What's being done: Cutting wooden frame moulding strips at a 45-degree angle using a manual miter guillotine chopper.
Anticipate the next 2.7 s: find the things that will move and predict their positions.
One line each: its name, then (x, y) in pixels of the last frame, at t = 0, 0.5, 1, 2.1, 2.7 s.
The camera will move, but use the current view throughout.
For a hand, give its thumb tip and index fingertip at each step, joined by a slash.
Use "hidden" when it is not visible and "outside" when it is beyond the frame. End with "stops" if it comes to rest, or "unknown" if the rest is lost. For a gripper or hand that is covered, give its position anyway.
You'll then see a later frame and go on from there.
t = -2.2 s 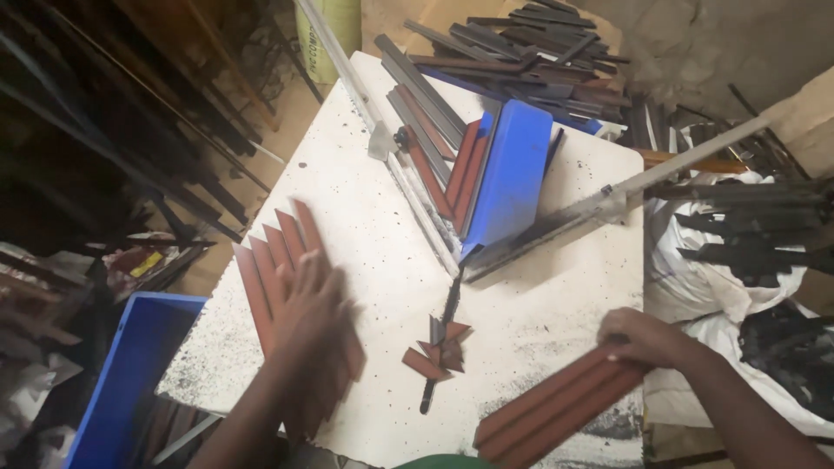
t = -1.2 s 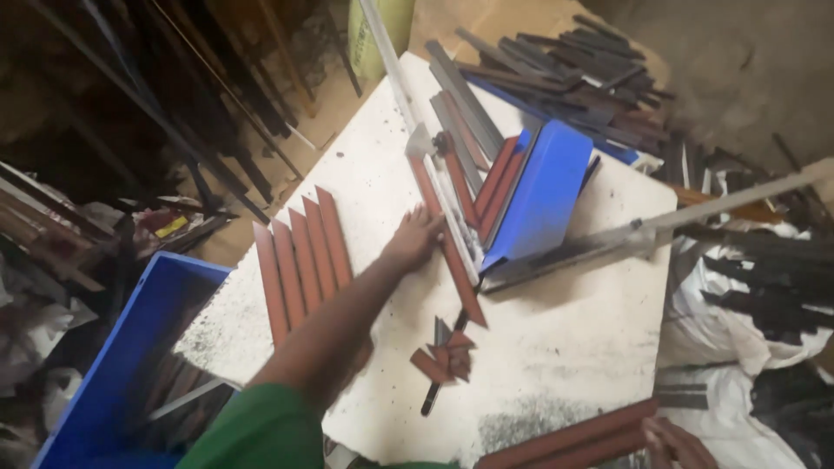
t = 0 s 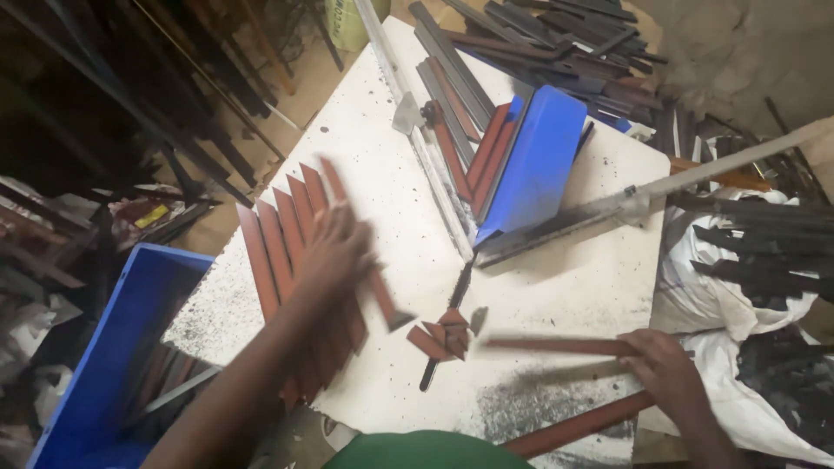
short red-brown moulding strip: (360, 244) (341, 252) stops
short red-brown moulding strip: (563, 345) (434, 245) (442, 210) (350, 244) (349, 247)
short red-brown moulding strip: (577, 426) (577, 426) (588, 408) (570, 415) (431, 267)
left hand: (381, 260)/(370, 229) (432, 263)/(419, 235) (442, 241)/(439, 190) (371, 276)/(359, 239) (431, 281)/(418, 252)
right hand: (621, 368)/(615, 346) (533, 331)/(538, 310) (656, 409)/(656, 390) (633, 391)/(624, 369) (499, 326)/(506, 294)

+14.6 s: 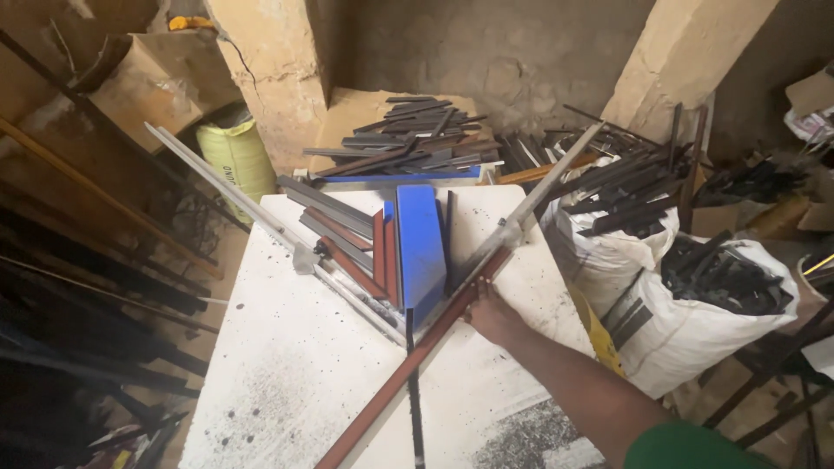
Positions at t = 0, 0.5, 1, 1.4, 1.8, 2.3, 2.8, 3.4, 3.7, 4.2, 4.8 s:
long red-brown moulding strip: (401, 373) (397, 382) (387, 396) (364, 407) (363, 417) outside (377, 408) (367, 404) (354, 408) outside (358, 437)
short red-brown moulding strip: hidden hidden hidden hidden hidden hidden hidden hidden hidden (485, 358) (507, 382)
right hand: (460, 312)/(467, 291) (463, 316)/(473, 298) (459, 319)/(481, 289) (456, 312)/(476, 294) (463, 324)/(474, 297) (468, 402)/(469, 369) (465, 325)/(473, 294) (455, 313)/(482, 273) (454, 305)/(482, 269) (481, 368)/(482, 334) (449, 362)/(459, 324)

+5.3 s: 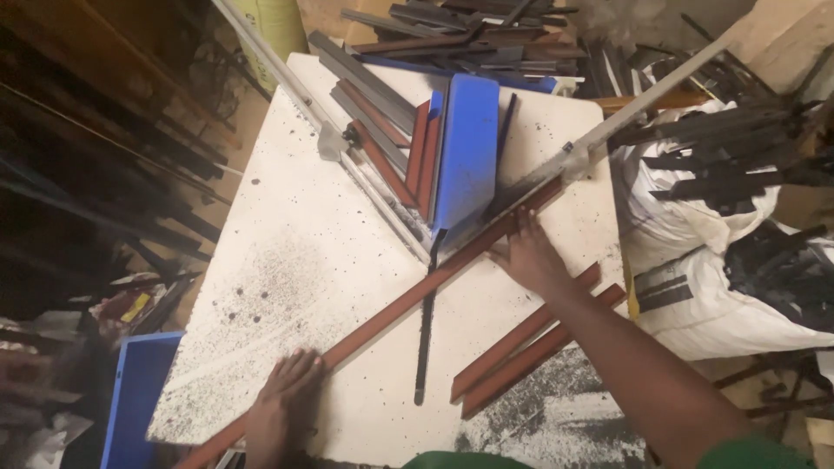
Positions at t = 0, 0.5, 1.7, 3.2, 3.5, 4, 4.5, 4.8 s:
long red-brown moulding strip: (365, 334) (342, 339) (366, 339) (265, 410) (308, 402) (398, 322) (364, 329) (341, 339)
short red-brown moulding strip: hidden hidden hidden (506, 288) (531, 354) (537, 340) stops
left hand: (310, 390)/(323, 358) (318, 366)/(327, 345) (344, 384)/(356, 359) (302, 390)/(313, 365) (337, 389)/(354, 366) (327, 391)/(337, 356) (296, 399)/(312, 365) (299, 385)/(315, 360)
right hand: (489, 252)/(510, 225) (486, 244)/(512, 213) (484, 277)/(502, 242) (490, 288)/(508, 261) (490, 340)/(505, 306) (500, 265)/(517, 237) (481, 255)/(520, 215) (480, 249)/(521, 210)

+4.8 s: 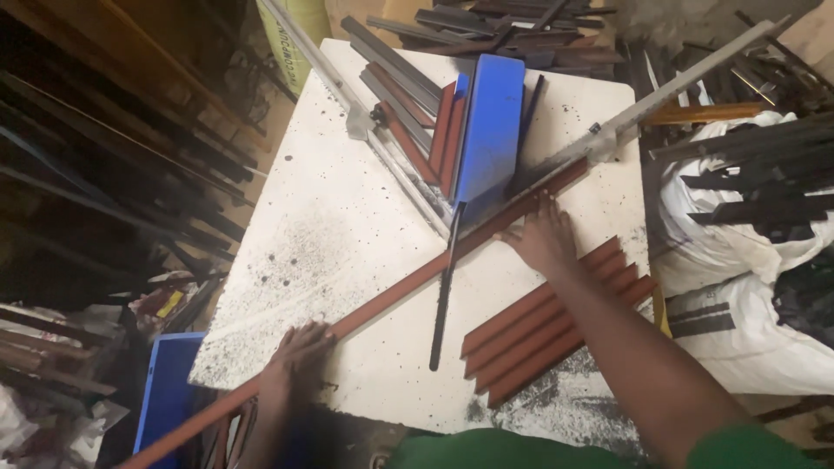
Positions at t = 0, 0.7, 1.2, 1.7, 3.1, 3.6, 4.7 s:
long red-brown moulding strip: (358, 317) (325, 369) (410, 300) (382, 305) (397, 321) (401, 306) (352, 345)
left hand: (317, 357)/(333, 334) (355, 363)/(372, 342) (364, 357)/(374, 334) (324, 362)/(340, 331) (430, 326)/(436, 315) (335, 370)/(352, 339) (360, 350)/(371, 329)
right hand: (496, 236)/(538, 199) (500, 318)/(521, 285) (507, 256)/(530, 225) (498, 245)/(539, 206) (491, 277)/(509, 248) (501, 251)/(538, 207) (571, 296)/(542, 286)

